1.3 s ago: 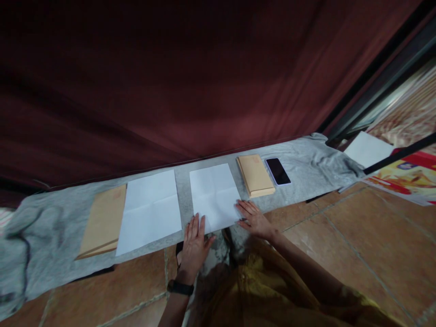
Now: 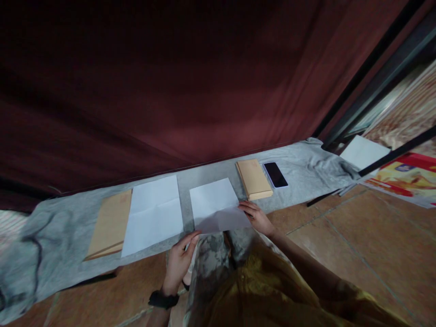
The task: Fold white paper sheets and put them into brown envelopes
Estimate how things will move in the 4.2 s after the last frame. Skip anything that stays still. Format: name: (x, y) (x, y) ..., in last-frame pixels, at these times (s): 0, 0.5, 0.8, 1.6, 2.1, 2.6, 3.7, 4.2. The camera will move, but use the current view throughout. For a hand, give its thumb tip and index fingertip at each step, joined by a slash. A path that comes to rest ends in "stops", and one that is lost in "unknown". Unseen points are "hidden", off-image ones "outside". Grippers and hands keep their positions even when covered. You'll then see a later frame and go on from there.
white paper sheet: (217, 209) (211, 199) (211, 197) (215, 199) stops
left hand: (198, 239)/(201, 234) (193, 205)/(193, 202) (202, 209)/(195, 201) (201, 216)/(194, 204) (200, 215)/(191, 205) (201, 214)/(193, 204) (201, 215)/(192, 206) (209, 214)/(208, 202)
right hand: (245, 214)/(237, 208) (237, 202)/(237, 206) (237, 199)/(236, 202) (240, 205)/(239, 206) (238, 203)/(239, 195) (230, 212)/(228, 202) (221, 220)/(218, 209) (222, 220)/(218, 209)

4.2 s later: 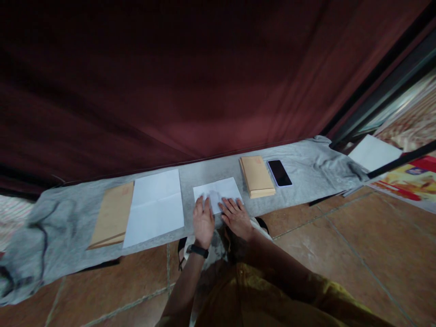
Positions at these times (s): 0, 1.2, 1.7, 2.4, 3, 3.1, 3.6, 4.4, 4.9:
left hand: (210, 210)/(209, 198) (226, 222)/(219, 207) (221, 225)/(216, 209) (216, 229)/(206, 213) (228, 226)/(221, 209) (225, 226)/(221, 209) (225, 226)/(221, 209) (214, 230)/(204, 215) (205, 224)/(204, 215)
right hand: (223, 216)/(219, 205) (227, 217)/(223, 206) (233, 216)/(230, 204) (240, 216)/(237, 203) (234, 218)/(231, 204) (228, 221)/(224, 208) (227, 221)/(223, 209) (239, 216)/(236, 204) (243, 216)/(240, 204)

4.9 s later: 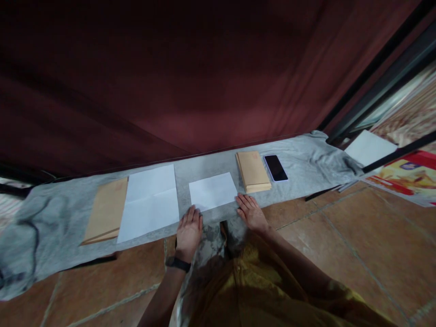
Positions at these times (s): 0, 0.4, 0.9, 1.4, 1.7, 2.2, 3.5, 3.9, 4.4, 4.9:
white paper sheet: (213, 192) (213, 192) (214, 192) (212, 195) (210, 200) (204, 193) (213, 193) stops
left hand: (201, 219)/(199, 210) (199, 215)/(197, 204) (208, 185)/(204, 177) (210, 184)/(206, 182) (206, 188)/(202, 188) (198, 198)/(194, 196) (218, 203)/(216, 192) (217, 206)/(213, 194) (217, 208)/(211, 196) (215, 213)/(209, 200)
right hand: (239, 211)/(236, 199) (240, 211)/(237, 199) (239, 210)/(237, 198) (239, 210)/(236, 197) (239, 210)/(236, 198) (240, 207)/(237, 195) (221, 201)/(219, 190) (222, 200)/(219, 190) (220, 190)/(219, 181) (222, 189)/(220, 180)

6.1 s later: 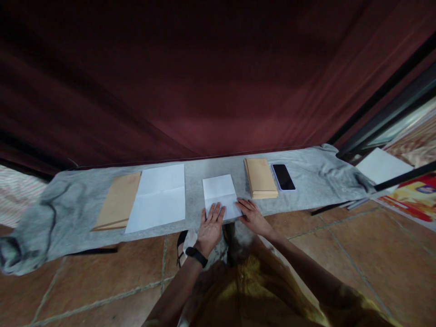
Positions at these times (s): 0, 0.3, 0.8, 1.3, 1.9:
left hand: (216, 222)/(225, 209) (215, 222)/(224, 209) (211, 226)/(218, 211) (205, 220)/(210, 207) (205, 220)/(214, 207)

